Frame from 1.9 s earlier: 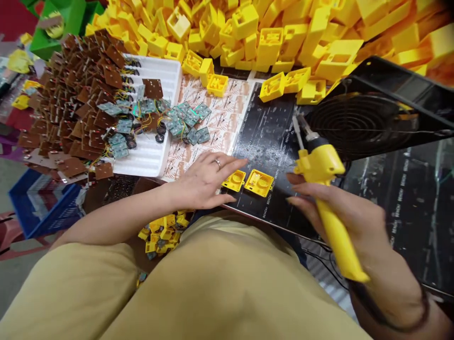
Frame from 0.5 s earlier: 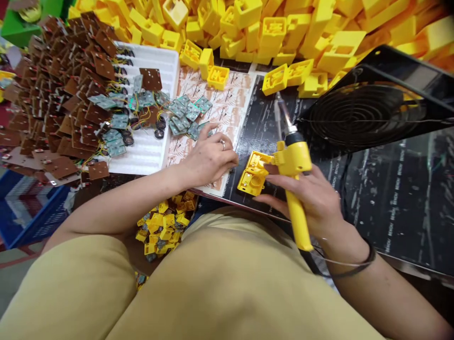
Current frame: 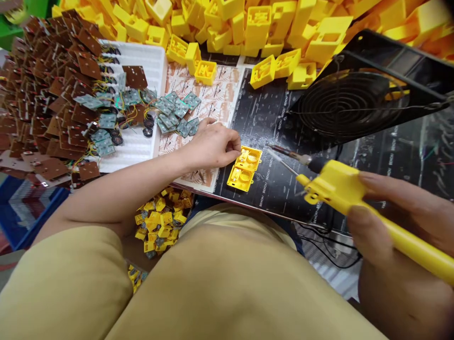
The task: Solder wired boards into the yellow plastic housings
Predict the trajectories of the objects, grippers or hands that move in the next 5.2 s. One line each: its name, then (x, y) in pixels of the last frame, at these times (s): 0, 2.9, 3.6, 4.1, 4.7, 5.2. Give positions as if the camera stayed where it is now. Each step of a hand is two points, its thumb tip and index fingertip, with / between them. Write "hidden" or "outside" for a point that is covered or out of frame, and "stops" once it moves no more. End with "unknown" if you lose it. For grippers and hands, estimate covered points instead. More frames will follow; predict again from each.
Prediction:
yellow soldering gun: (351, 198) hidden (322, 203) (313, 192) (304, 182) (300, 145)
green wired circuit board: hidden hidden hidden hidden (183, 105) (223, 120)
left hand: (234, 153)/(235, 156) (232, 158)/(231, 161) (232, 156)/(231, 159) (233, 158)/(234, 162) (193, 101)/(181, 92) (231, 114)/(225, 101)

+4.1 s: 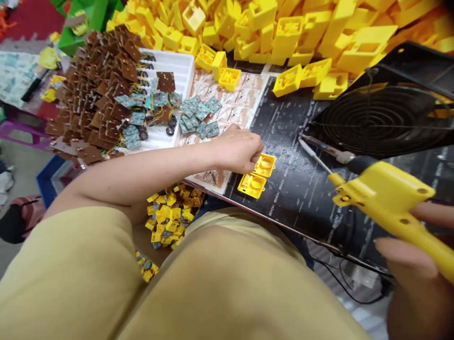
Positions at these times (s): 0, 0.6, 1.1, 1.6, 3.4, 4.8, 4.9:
yellow soldering gun: (328, 207) (319, 195) (318, 156) (294, 153) (343, 252) (336, 244) (331, 243)
green wired circuit board: hidden (206, 107) (243, 124) (246, 161) hidden hidden hidden
left hand: (247, 163)/(248, 166) (215, 105)/(204, 96) (250, 120)/(246, 107) (222, 145)/(225, 147) (235, 176)/(235, 180) (243, 169)/(244, 172) (243, 168)/(244, 171)

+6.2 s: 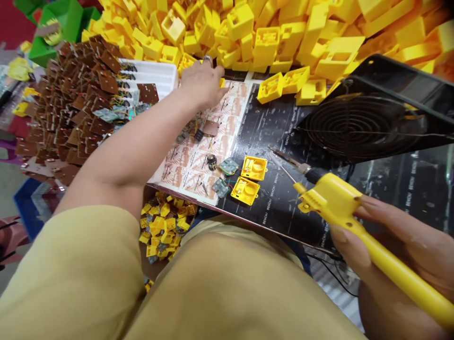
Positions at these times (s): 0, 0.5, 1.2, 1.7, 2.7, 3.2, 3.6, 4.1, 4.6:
yellow soldering gun: (351, 222) (339, 172) (271, 141) (313, 170) hidden hidden (340, 209) (337, 210) (329, 208)
yellow plastic housing: (254, 168) (254, 168) (253, 183) stops
yellow plastic housing: (221, 83) (245, 145) (250, 157) stops
green wired circuit board: hidden hidden (233, 151) (231, 161) hidden hidden hidden hidden hidden
left hand: (225, 94)/(221, 80) (220, 122)/(221, 122) (220, 149)/(227, 148) (233, 149)/(227, 146) (239, 151)/(242, 153) (239, 151)/(241, 153) (241, 153)/(246, 147) (236, 151)/(237, 152) (234, 158)/(236, 160)
right hand: (328, 228)/(352, 201) (291, 179)/(284, 170) (248, 167)/(249, 149) (279, 180)/(276, 174) unknown

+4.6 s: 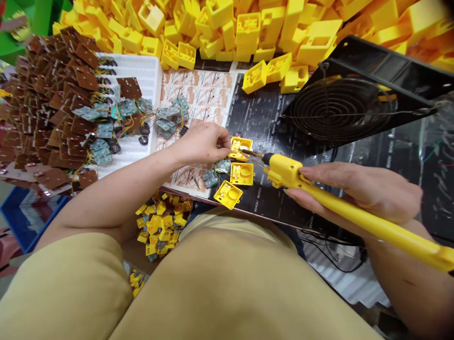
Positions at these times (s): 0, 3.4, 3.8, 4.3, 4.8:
yellow soldering gun: (312, 189) (331, 175) (282, 166) (283, 174) (284, 177)
yellow plastic housing: hidden (243, 173) (252, 175) (253, 182) (253, 184)
yellow plastic housing: hidden (187, 119) (193, 122) (211, 153) (217, 161)
yellow plastic housing: hidden (209, 116) (218, 126) (216, 129) (216, 129)
left hand: (223, 150)/(226, 152) (221, 156)/(231, 144) (215, 147)/(223, 144) (220, 157)/(223, 134) (212, 161)/(212, 166)
right hand: (290, 188)/(298, 181) (282, 184)/(278, 174) (251, 184)/(252, 167) (254, 190)/(258, 172) (254, 194)/(258, 177)

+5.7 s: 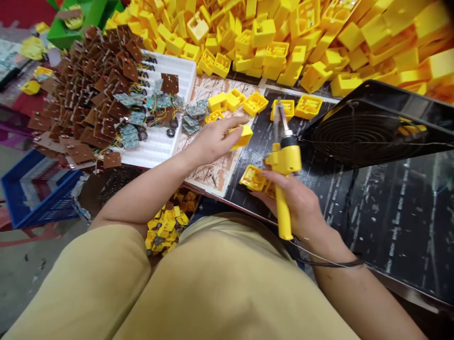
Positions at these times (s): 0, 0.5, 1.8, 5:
yellow soldering gun: (284, 175) (288, 178) (305, 174) (316, 216)
yellow plastic housing: (270, 188) (275, 192) (281, 189) (280, 193)
yellow plastic housing: (253, 178) (256, 181) (262, 180) (262, 180)
yellow plastic housing: (241, 136) (233, 177) (242, 172) (242, 172)
left hand: (239, 134)/(246, 129) (223, 186)/(241, 172) (205, 117)/(203, 118) (230, 161)/(230, 165)
right hand: (255, 190)/(258, 173) (262, 194)/(264, 174) (265, 194)/(284, 171) (298, 210)/(306, 189)

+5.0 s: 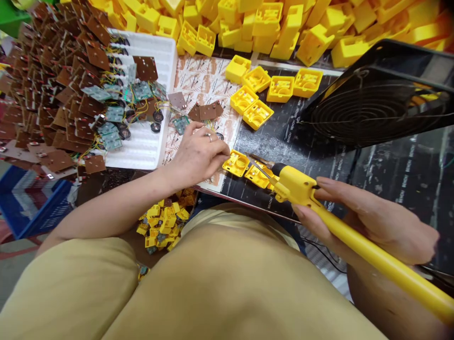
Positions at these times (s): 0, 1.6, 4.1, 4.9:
yellow soldering gun: (319, 208) (332, 207) (346, 219) hidden
yellow plastic housing: (236, 163) (236, 163) (242, 168) (245, 168)
left hand: (224, 152)/(224, 157) (228, 153)/(226, 160) (230, 156)/(230, 160) (238, 152)/(232, 159)
right hand: (299, 201)/(308, 179) (299, 204)/(310, 191) (325, 221)/(343, 186) unknown

